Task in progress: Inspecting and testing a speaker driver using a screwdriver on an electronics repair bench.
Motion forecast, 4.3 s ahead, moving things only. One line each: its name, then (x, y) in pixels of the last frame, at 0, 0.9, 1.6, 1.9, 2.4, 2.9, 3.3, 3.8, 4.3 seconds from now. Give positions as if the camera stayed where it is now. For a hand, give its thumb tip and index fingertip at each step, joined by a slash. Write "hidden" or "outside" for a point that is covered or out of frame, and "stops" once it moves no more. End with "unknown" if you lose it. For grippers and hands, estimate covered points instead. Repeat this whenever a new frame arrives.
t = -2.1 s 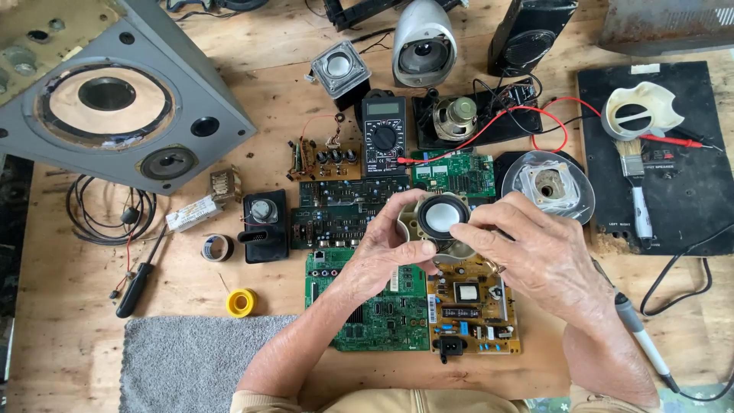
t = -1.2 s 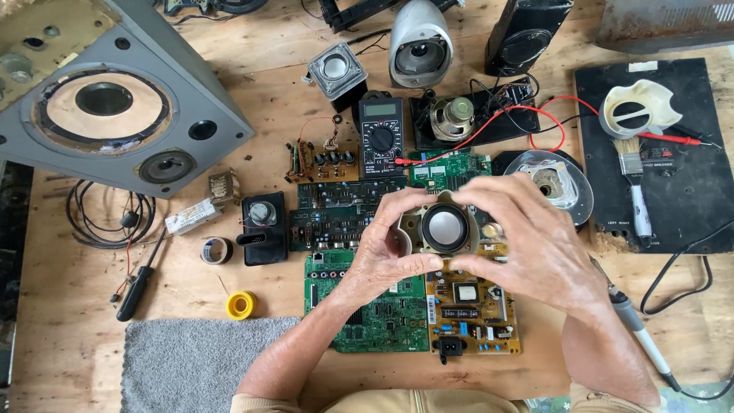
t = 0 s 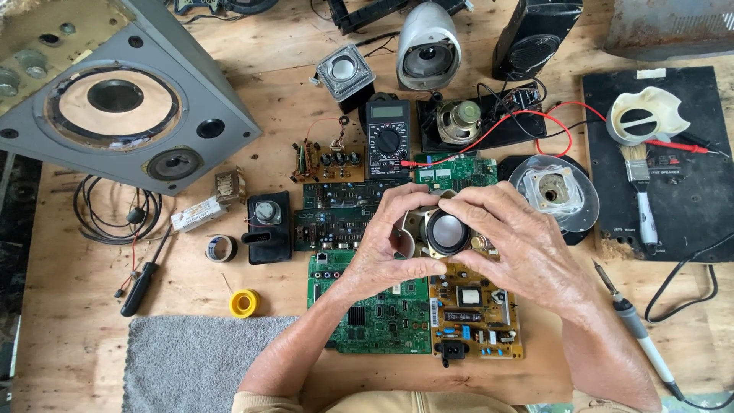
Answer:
small speaker driver in silver-cream housing: (442, 233) (432, 230) (431, 234) (429, 238) (421, 247) (420, 254) (419, 255) stops
clear tester screwdriver with brass cap: (479, 242) (468, 245) (478, 244) (471, 246) (466, 268) (477, 278) (554, 275) (525, 296) (497, 306)
left hand: (441, 270)/(435, 200) (426, 239)/(425, 192) (407, 227)/(427, 200) (405, 225)/(425, 206) (396, 217)/(424, 212) (391, 216)/(422, 220) (386, 219)/(420, 221) (390, 219)/(422, 222) (394, 223)/(426, 224)
right hand: (455, 252)/(445, 203) (444, 259)/(436, 205) (428, 259)/(439, 210) (429, 260)/(437, 212) (417, 296)/(425, 232) (425, 293)/(429, 241) (532, 293)/(517, 240) (559, 348)/(532, 318) (508, 370)/(494, 322)

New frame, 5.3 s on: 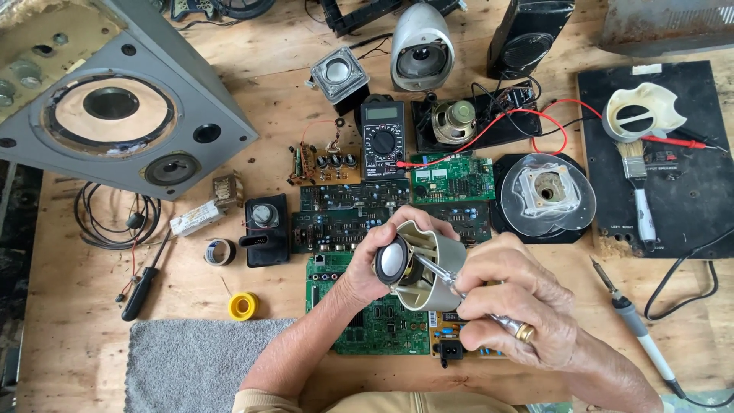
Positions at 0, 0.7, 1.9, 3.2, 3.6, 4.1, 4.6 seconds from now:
clear tester screwdriver with brass cap: (473, 296) (480, 286) (521, 297) (508, 259) (495, 258) (479, 240) (473, 230)
left hand: (394, 229)/(428, 233) (397, 233)/(431, 235) (401, 234)/(433, 237) (410, 238)/(436, 238) (416, 241)/(443, 241) (405, 229)/(436, 229) (406, 221)/(435, 223)
right hand: (465, 342)/(459, 309) (487, 317)/(473, 294) (553, 326)/(523, 302) (543, 245)/(516, 259) (508, 248)/(485, 256) (464, 243)/(462, 243) (458, 234)/(464, 223)

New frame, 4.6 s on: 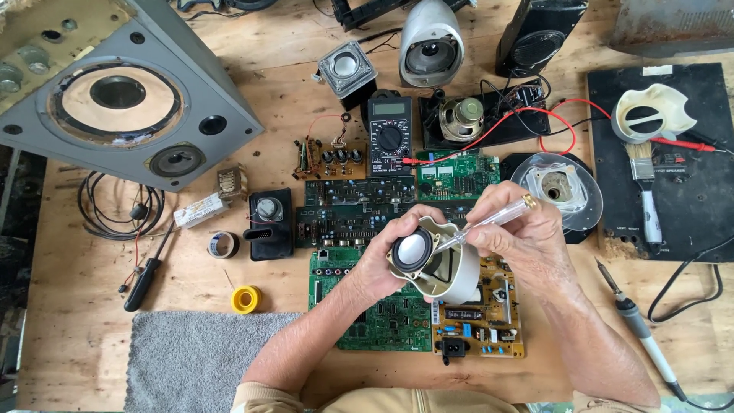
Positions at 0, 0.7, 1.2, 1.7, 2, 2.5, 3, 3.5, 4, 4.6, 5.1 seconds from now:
small speaker driver in silver-cream housing: (432, 258) (429, 257) (429, 241) (429, 236) (432, 238) (432, 239) (431, 244) (411, 248) (390, 259) (381, 260) (413, 270)
clear tester screwdriver with brass cap: (482, 226) (542, 213) (473, 251) (468, 236) (471, 237) (467, 235) (461, 239) (696, 294) (545, 288) (553, 296) (545, 293)
left hand: (413, 216)/(443, 219) (414, 219)/(439, 222) (418, 223)/(427, 207) (412, 220)/(425, 204) (414, 220)/(427, 206) (415, 221)/(430, 207) (416, 225)/(428, 211) (388, 233)/(399, 217) (352, 245)/(377, 226) (350, 257)/(360, 230) (388, 266)/(395, 241)
right hand: (467, 230)/(472, 219) (552, 191)/(553, 196) (446, 288)/(448, 220) (442, 268)/(443, 212) (444, 270)/(444, 218) (442, 266)/(442, 218) (439, 274)/(443, 220) (684, 307)/(653, 266) (546, 304)/(535, 302) (548, 316)/(550, 309) (539, 292)/(548, 281)

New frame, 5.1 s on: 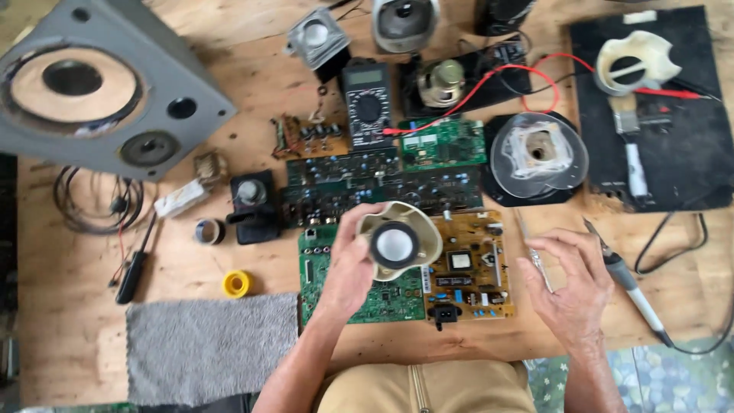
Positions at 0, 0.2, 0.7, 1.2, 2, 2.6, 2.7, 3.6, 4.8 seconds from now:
small speaker driver in silver-cream housing: (398, 241) (406, 247) (410, 253) (409, 250) (395, 239) (396, 244) (401, 244) (393, 246) (397, 256)
clear round plastic speaker cover: (539, 154) (539, 154) (539, 154) (539, 154) (536, 151) (435, 230) (417, 243) (400, 249) (393, 257)
left hand: (373, 239)/(378, 213) (376, 246)/(387, 217) (378, 254)/(394, 219) (376, 245)/(395, 214) (362, 240)/(374, 210) (348, 240)/(380, 208) (345, 238)/(379, 207) (340, 244)/(372, 212) (355, 247)/(381, 214)
right hand: (524, 253)/(532, 241) (456, 282)/(485, 218) (418, 280)/(426, 222) (419, 280)/(420, 221) (537, 171)/(541, 165) (467, 240)/(452, 236) (433, 258)/(428, 238) (433, 251)/(415, 258) (409, 293)/(400, 210)

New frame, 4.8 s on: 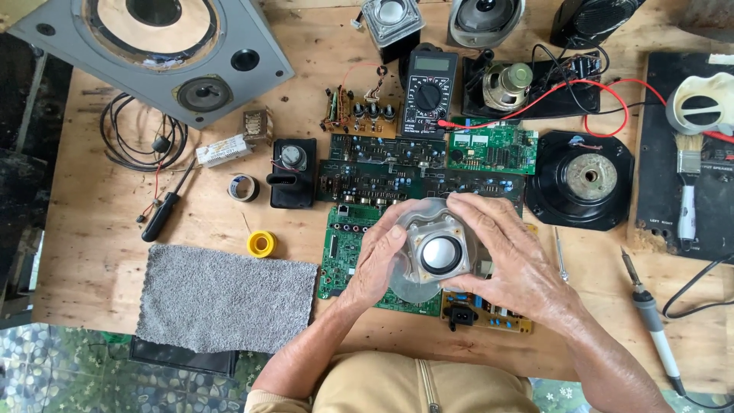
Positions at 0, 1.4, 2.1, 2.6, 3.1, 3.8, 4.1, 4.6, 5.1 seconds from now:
small speaker driver in silver-cream housing: (438, 249) (439, 249) (445, 245) (450, 239) (454, 240) (368, 173) (377, 176) (412, 186) (429, 193)
clear round plastic speaker cover: (434, 249) (438, 245) (449, 240) (449, 234) (453, 235) (384, 175) (398, 177) (431, 187) (450, 196)
left hand: (403, 230)/(429, 204) (429, 258)/(411, 195) (438, 254)/(435, 196) (435, 246)/(439, 198) (433, 238)/(442, 200) (344, 179)/(356, 146) (350, 180)/(358, 150) (388, 186)/(398, 162) (405, 193)/(412, 177)
right hand: (440, 288)/(452, 203) (458, 254)/(460, 192) (464, 249)/(473, 196) (473, 239)/(480, 191) (481, 241)/(478, 200) (688, 261)/(678, 250) outside outside outside

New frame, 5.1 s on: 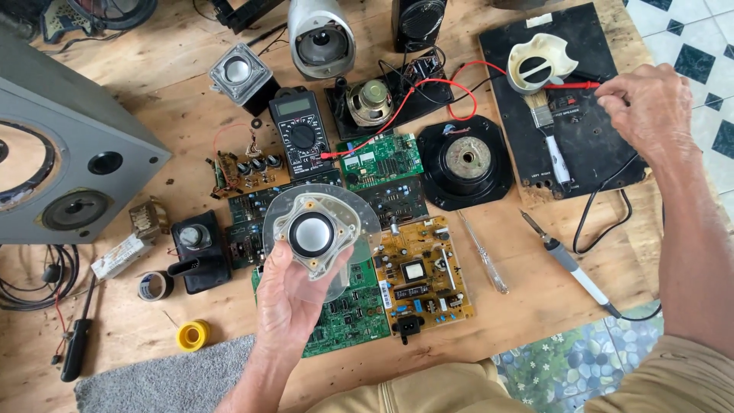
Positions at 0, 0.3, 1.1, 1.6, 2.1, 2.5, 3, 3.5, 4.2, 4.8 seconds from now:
small speaker driver in silver-cream housing: (314, 235) (320, 236) (323, 237) (325, 240) (327, 242) (328, 240) (330, 240) (333, 248) (347, 266) (358, 269)
clear round plastic speaker cover: (321, 237) (326, 239) (328, 241) (330, 244) (331, 245) (332, 244) (334, 243) (337, 249) (350, 268) (358, 270)
left hand: (284, 247)/(298, 223) (289, 248)/(306, 218) (293, 250)/(302, 233) (296, 252)/(311, 225) (297, 254)/(310, 232) (299, 252)/(307, 245) (300, 251)/(311, 234) (308, 257)/(318, 225) (317, 276)/(325, 232) (334, 284)/(337, 242)
right hand: (604, 99)/(601, 93) (596, 106)/(592, 98) (587, 119)/(584, 111) (579, 125)/(575, 115) (579, 120)/(576, 115) (575, 127)/(571, 122) (609, 94)/(605, 94) (443, 190)/(438, 179) (307, 271)/(308, 271) (329, 266)/(327, 270)

